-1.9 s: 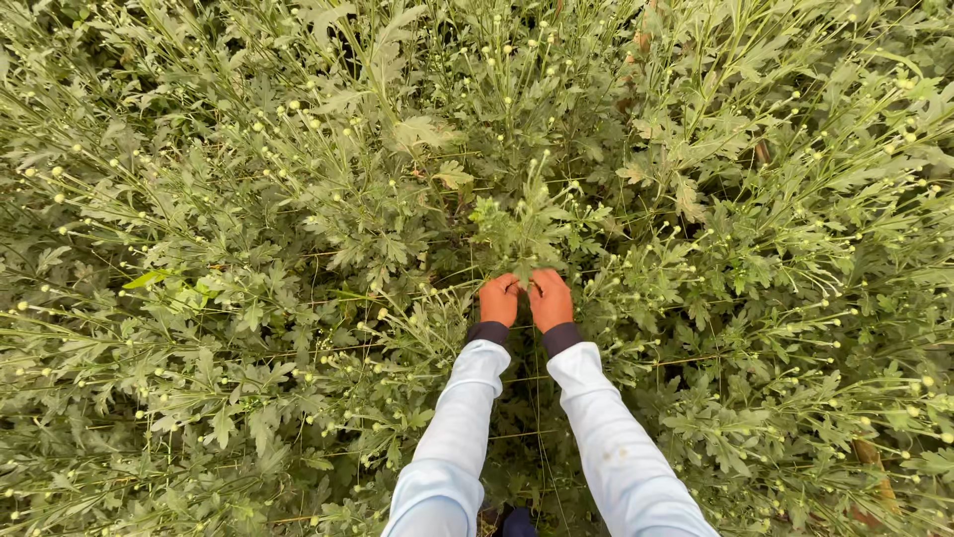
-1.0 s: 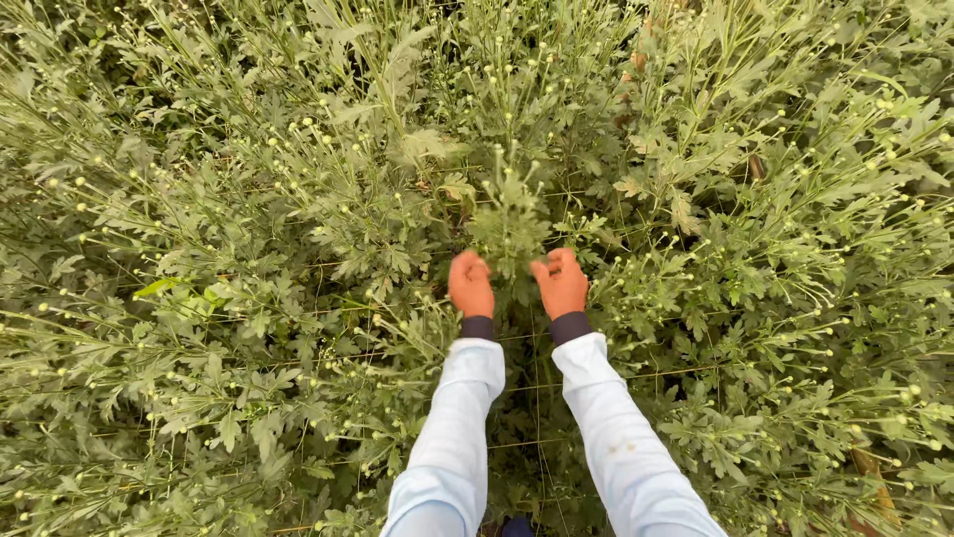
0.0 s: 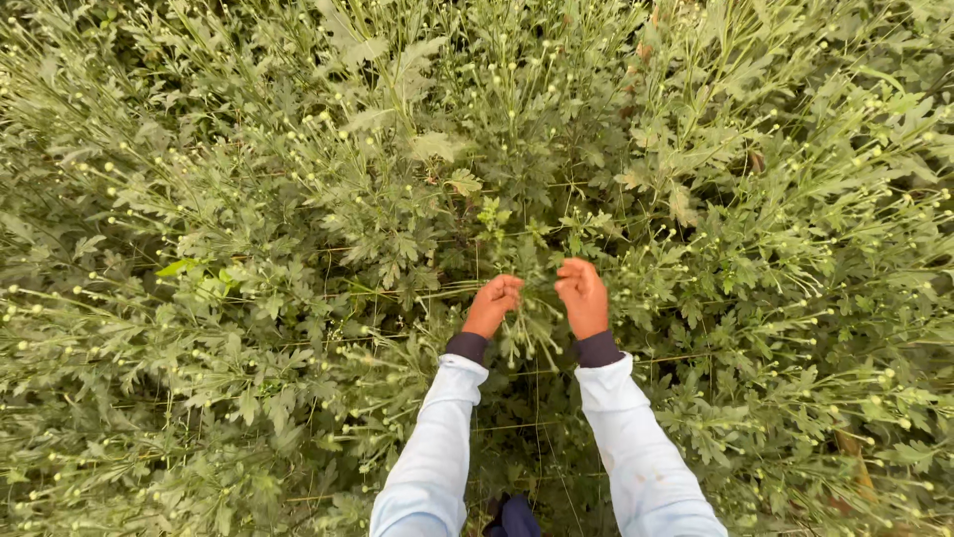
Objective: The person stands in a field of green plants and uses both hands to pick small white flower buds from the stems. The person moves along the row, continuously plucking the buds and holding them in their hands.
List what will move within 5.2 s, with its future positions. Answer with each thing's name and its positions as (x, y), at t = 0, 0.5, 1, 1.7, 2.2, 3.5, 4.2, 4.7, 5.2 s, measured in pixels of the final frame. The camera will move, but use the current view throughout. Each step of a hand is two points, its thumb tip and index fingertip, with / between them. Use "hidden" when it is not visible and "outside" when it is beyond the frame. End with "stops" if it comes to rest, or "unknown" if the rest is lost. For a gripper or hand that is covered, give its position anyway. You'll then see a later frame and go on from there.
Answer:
leafy green stem with buds: (528, 316) (541, 334) (535, 342) (535, 352) (534, 362) (544, 371) (541, 377) (523, 374) (526, 376)
left hand: (513, 301)/(523, 282) (530, 314)/(538, 284) (527, 319)/(535, 291) (527, 329)/(533, 298) (530, 336)/(532, 333) (537, 344)/(535, 322) (537, 350)/(534, 330) (523, 349)/(513, 330) (524, 346)/(499, 306)
right hand: (562, 279)/(564, 264) (557, 280)/(555, 287) (553, 301)/(541, 297) (544, 309)/(549, 310) (547, 303)/(550, 303) (509, 277)/(510, 278) (542, 277)/(536, 271) (559, 294)/(555, 295) (509, 319)/(514, 303)

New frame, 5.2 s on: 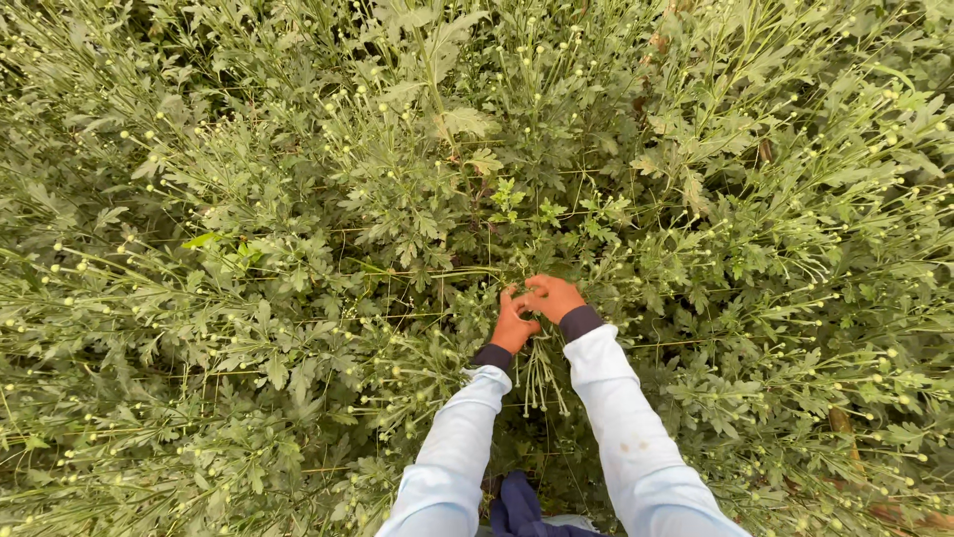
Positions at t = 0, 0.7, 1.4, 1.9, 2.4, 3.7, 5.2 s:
leafy green stem with buds: (540, 352) (541, 323) (540, 321) (542, 314) (538, 224) hidden hidden
left hand: (538, 324)/(514, 285) (523, 282)/(514, 272) (510, 276)/(508, 274) (512, 274)/(517, 277) (525, 291)/(509, 263) (600, 433)/(600, 405) (600, 525)/(599, 512)
right hand: (525, 297)/(529, 283) (547, 301)/(542, 286) (536, 309)/(539, 294) (547, 297)/(549, 278) (590, 280)/(567, 276) (737, 492)/(719, 462) outside

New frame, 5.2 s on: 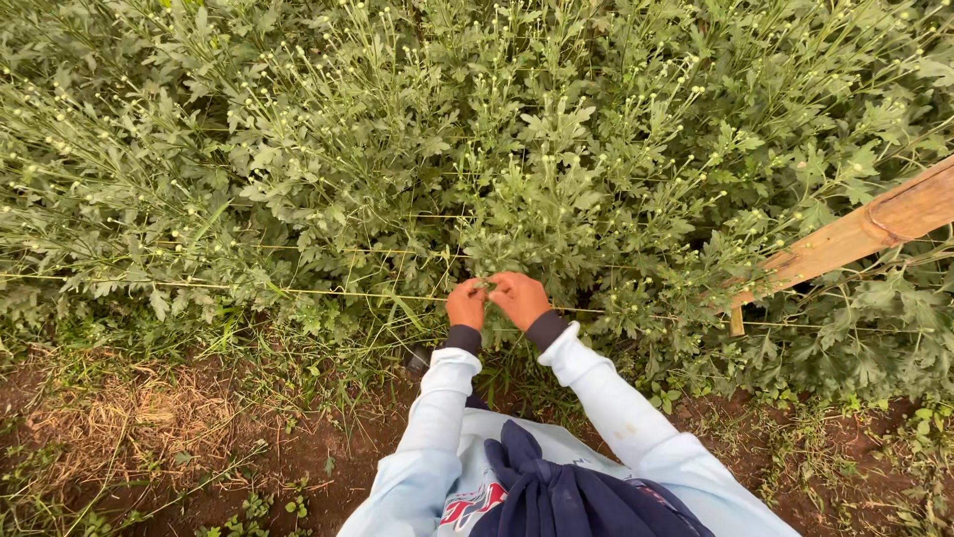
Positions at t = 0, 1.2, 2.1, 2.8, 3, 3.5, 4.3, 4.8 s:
leafy green stem with buds: (495, 251) (500, 265) (502, 266) (506, 259) (502, 248) (485, 249) (460, 235) (451, 257)
tall leafy stem with bud cluster: hidden hidden hidden hidden hidden hidden (585, 230) (609, 217)
left hand: (481, 291)/(483, 282) (496, 304)/(499, 297) (488, 304)/(488, 294) (498, 291)/(494, 276) (493, 277)/(485, 264) (477, 276)/(467, 263) (453, 268)/(456, 253) (530, 320)/(526, 295)
right hand: (493, 290)/(493, 276) (506, 301)/(498, 292) (527, 288)/(521, 292) (545, 262)/(548, 263) (554, 267)/(556, 272) (541, 264)/(539, 273) (504, 300)/(505, 298) (542, 260)/(545, 253)

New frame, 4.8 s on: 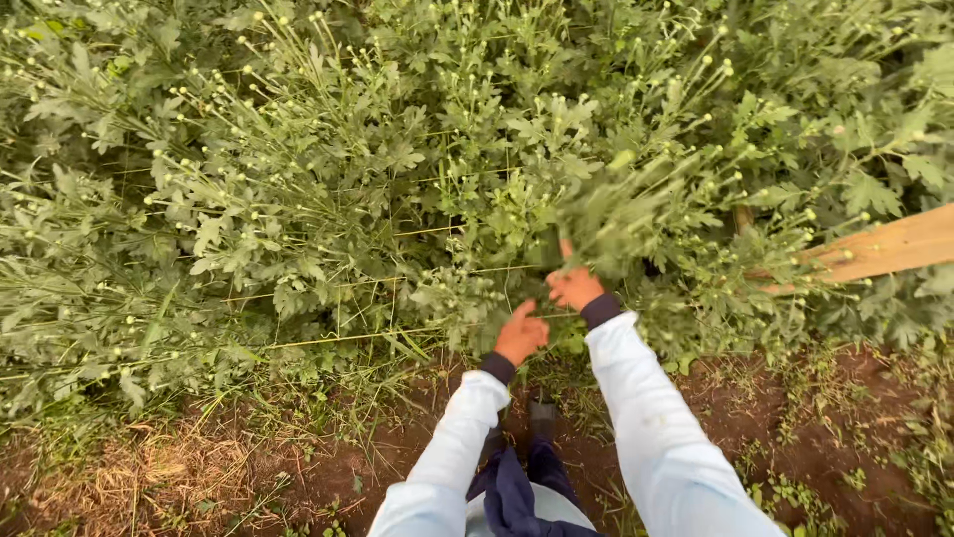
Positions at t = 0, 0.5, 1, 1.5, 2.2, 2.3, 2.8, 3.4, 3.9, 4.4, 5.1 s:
tall leafy stem with bud cluster: (619, 216) (637, 215) (599, 264) (585, 280) (591, 259) (614, 253) (616, 254) (612, 264) (618, 255) (593, 273) (600, 252)
left hand: (544, 334)/(533, 304) (487, 282)/(494, 272) (507, 280)/(500, 276) (505, 287)/(503, 296) (549, 284)/(548, 268) (564, 271)/(564, 259) (560, 278)/(558, 275) (551, 296)/(552, 287) (558, 298)/(569, 291) (550, 291)/(549, 277) (589, 304)/(585, 290)
right hand: (550, 274)/(550, 261) (559, 266)/(573, 237) (526, 262)/(527, 255) (527, 267)/(535, 269) (578, 307)/(586, 308) (579, 294)/(598, 305) (574, 303)/(584, 281) (584, 306)/(579, 309) (580, 302)/(570, 296) (605, 348)/(594, 342) (596, 302)/(594, 324)

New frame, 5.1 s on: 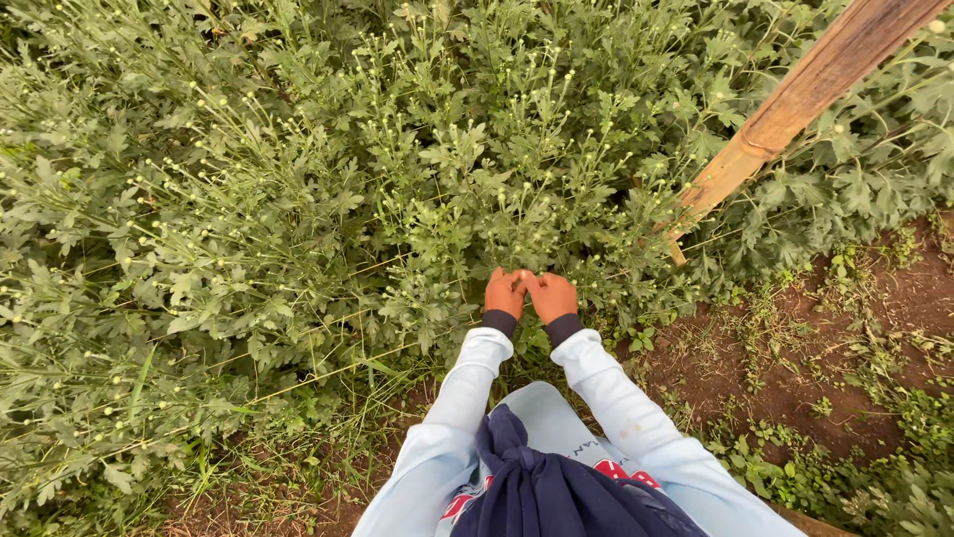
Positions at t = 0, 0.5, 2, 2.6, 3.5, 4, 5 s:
tall leafy stem with bud cluster: (525, 236) (516, 240) (513, 259) (509, 268) (496, 273) (475, 261) (427, 290)
left hand: (528, 282)/(522, 272) (521, 285)/(520, 279) (487, 274)/(487, 272) (485, 286)/(488, 286) (502, 294)/(509, 292) (506, 281)/(508, 278) (472, 306)/(477, 296)
right hand: (530, 276)/(534, 296) (542, 296)/(536, 297) (531, 295)/(530, 289) (539, 278)/(535, 270) (527, 288)/(523, 283) (517, 288)/(523, 294) (474, 268)/(475, 262)

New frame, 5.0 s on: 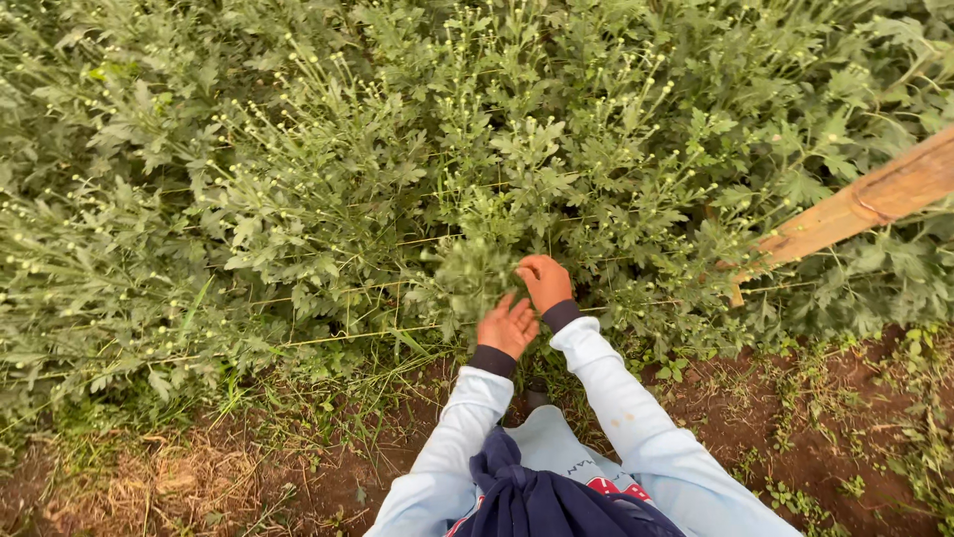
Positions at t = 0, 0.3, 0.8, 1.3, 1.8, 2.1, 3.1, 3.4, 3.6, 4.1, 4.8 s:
tall leafy stem with bud cluster: (470, 279) (473, 284) (459, 278) (469, 280) (472, 290) (469, 301) (555, 335) (577, 342) (579, 335) (576, 342) (581, 353)
left hand: (511, 304)/(517, 295) (557, 309)/(554, 302) (514, 281)/(513, 278) (525, 287)/(524, 287) (524, 298)/(523, 297) (525, 325)/(521, 319) (527, 297)/(536, 291) (539, 333)/(533, 303) (543, 323)/(540, 305) (542, 322)/(546, 327) (545, 308)/(544, 316)
right hand: (522, 267)/(523, 261) (538, 274)/(536, 277) (539, 281)/(535, 280) (531, 292)/(531, 293) (531, 291)/(528, 294) (521, 282)/(516, 272) (562, 309)/(562, 314) (589, 272)/(581, 253) (569, 280)/(560, 269) (542, 289)/(538, 287) (547, 302)/(552, 299)

